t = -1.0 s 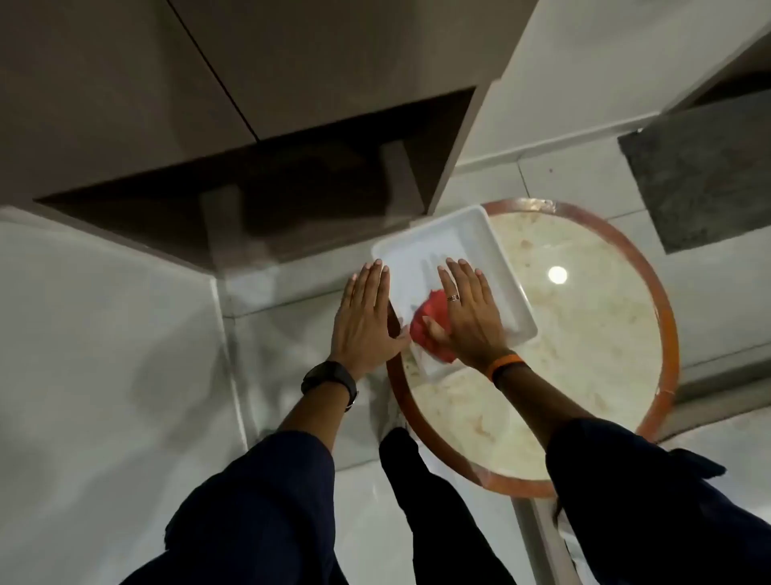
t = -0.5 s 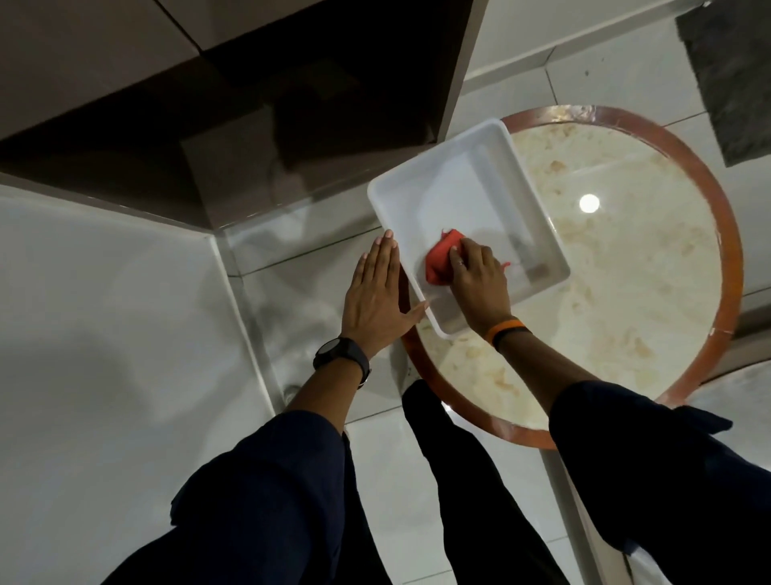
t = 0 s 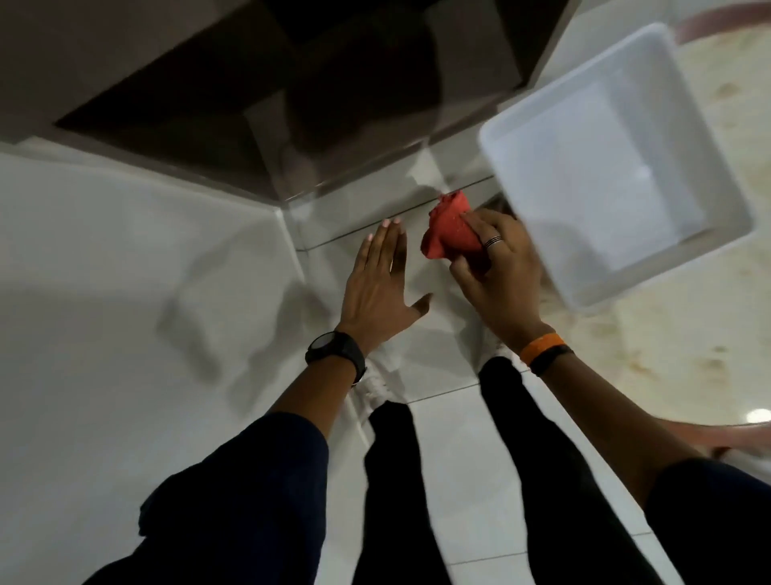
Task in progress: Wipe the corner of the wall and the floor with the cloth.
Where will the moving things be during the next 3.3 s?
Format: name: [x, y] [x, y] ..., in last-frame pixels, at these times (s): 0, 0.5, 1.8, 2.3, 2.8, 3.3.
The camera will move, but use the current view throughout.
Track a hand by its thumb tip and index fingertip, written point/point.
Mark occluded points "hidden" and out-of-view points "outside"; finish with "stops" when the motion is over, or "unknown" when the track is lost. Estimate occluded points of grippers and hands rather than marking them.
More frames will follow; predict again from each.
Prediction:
red cloth: [451, 229] [337, 307] [325, 338] [324, 327] [320, 321] [328, 352]
left hand: [433, 292]/[393, 230] [304, 326]/[290, 285] [299, 314]/[292, 277] [301, 320]/[294, 284] [302, 325]/[295, 288] [309, 339]/[300, 300]
right hand: [460, 253]/[474, 212] [334, 304]/[336, 300] [323, 335]/[330, 344] [325, 333]/[332, 323] [319, 324]/[326, 312] [335, 349]/[337, 349]

